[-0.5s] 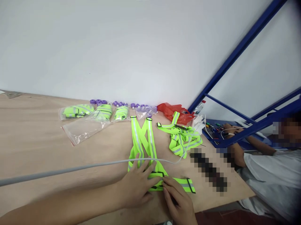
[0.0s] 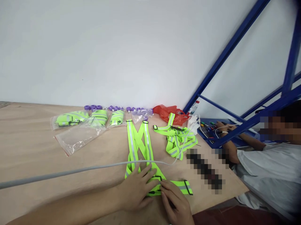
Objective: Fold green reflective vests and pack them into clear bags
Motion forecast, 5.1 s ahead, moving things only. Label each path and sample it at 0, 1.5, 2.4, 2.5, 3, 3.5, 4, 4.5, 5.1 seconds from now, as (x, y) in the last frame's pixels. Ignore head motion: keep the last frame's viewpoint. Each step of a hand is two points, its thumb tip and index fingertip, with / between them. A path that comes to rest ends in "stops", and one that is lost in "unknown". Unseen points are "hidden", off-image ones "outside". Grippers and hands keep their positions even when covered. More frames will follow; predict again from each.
left hand: (154, 201)/(160, 182) (154, 199)/(160, 182) (154, 196)/(159, 182) (154, 195)/(159, 181) (155, 194)/(159, 180) (154, 194)/(158, 181) (151, 196)/(156, 185) (132, 199)/(136, 188) (133, 196)/(132, 194)
right hand: (164, 193)/(158, 189) (187, 187)/(189, 184) (186, 185)/(190, 173) (186, 184)/(190, 176) (183, 186)/(180, 176) (164, 191)/(161, 187) (149, 181)/(148, 185) (145, 181)/(147, 186) (140, 188)/(140, 191)

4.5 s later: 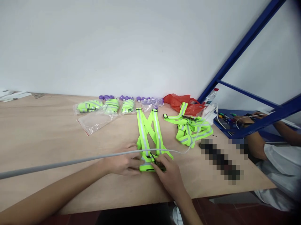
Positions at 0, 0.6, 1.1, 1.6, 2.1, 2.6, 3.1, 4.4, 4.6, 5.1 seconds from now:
left hand: (141, 173)/(146, 166) (142, 171)/(141, 170) (144, 171)/(145, 159) (146, 170)/(144, 161) (142, 170)/(142, 163) (142, 171)/(143, 162) (151, 173)/(155, 160) (145, 171)/(151, 159) (146, 171)/(149, 161) (147, 171)/(149, 161)
right hand: (154, 161)/(156, 166) (149, 166)/(149, 169) (150, 168)/(146, 166) (148, 167)/(145, 162) (154, 167)/(149, 162) (157, 172)/(148, 161) (157, 174)/(148, 161) (165, 169)/(158, 161) stops

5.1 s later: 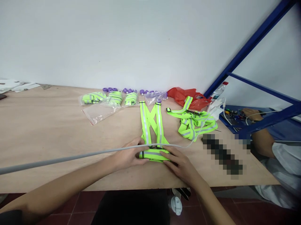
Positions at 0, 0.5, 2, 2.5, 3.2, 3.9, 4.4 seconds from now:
neon green reflective vest: (152, 134) (152, 134) (151, 150) (151, 155) (150, 145) (151, 142) (150, 141)
left hand: (147, 160)/(150, 151) (148, 160)/(151, 151) (143, 188)/(145, 175) (142, 192)/(144, 185) (148, 162)/(149, 165) (148, 154)/(147, 153) (143, 168)/(146, 155)
right hand: (165, 159)/(159, 153) (166, 160)/(159, 153) (162, 185)/(155, 172) (166, 187)/(155, 180) (163, 163)/(157, 160) (162, 155)/(158, 151) (161, 169)/(155, 156)

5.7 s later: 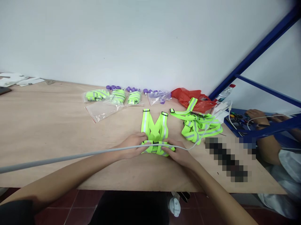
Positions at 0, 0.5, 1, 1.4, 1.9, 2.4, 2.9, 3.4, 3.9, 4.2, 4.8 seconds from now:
neon green reflective vest: (156, 136) (156, 135) (156, 134) (155, 135) (155, 134) (156, 127) stops
left hand: (151, 143)/(147, 147) (150, 137)/(146, 141) (152, 144)/(150, 140) (147, 152)/(149, 140) (148, 151)/(153, 136) (152, 127)/(151, 129) (151, 123)/(150, 123) (152, 130)/(149, 126) (153, 126)/(151, 128) stops
right hand: (162, 146)/(160, 145) (160, 143)/(160, 142) (161, 139)/(158, 137) (158, 157)/(155, 139) (159, 149)/(156, 135) (162, 128)/(160, 132) (160, 125)/(159, 125) (159, 134)/(157, 127) (161, 128)/(160, 127) (161, 129)/(159, 126) (161, 130)/(160, 124)

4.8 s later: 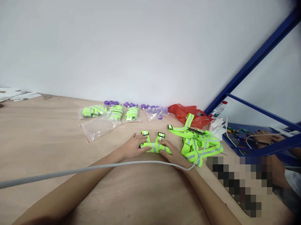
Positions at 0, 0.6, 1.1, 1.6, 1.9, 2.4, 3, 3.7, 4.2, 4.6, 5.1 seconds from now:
neon green reflective vest: (155, 145) (155, 145) (151, 144) (151, 147) (151, 147) (152, 147) (154, 146) (154, 139) (152, 144) (152, 145) (148, 144)
left hand: (151, 148)/(149, 146) (150, 141)/(147, 148) (148, 139)/(147, 143) (146, 139)/(147, 136) (147, 139)/(148, 138) (151, 157)/(148, 144) (152, 148)/(150, 142) (155, 140)/(146, 140) (153, 150)/(147, 141) (151, 151)/(148, 141) (152, 147)/(147, 138)
right hand: (160, 150)/(158, 142) (160, 146)/(161, 138) (157, 150)/(153, 139) (153, 156)/(151, 141) (153, 155)/(153, 143) (154, 155)/(154, 143) (155, 149)/(157, 143) (155, 140)/(157, 140) (154, 149)/(157, 142) (151, 149)/(150, 138) (150, 149)/(149, 138)

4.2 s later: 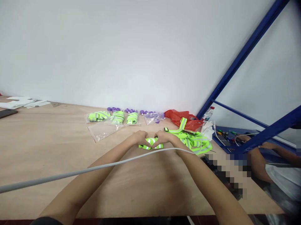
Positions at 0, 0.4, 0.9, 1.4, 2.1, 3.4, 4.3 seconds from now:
left hand: (152, 148)/(146, 141) (150, 149)/(147, 141) (151, 146)/(146, 138) (146, 153)/(148, 136) (148, 145)/(146, 132) (150, 141)/(150, 134) (152, 140)/(151, 135)
right hand: (153, 147)/(155, 142) (151, 147)/(149, 138) (149, 148)/(148, 138) (150, 148)/(147, 138) (150, 147)/(149, 137) (158, 140)/(155, 138) (159, 141)/(154, 138)

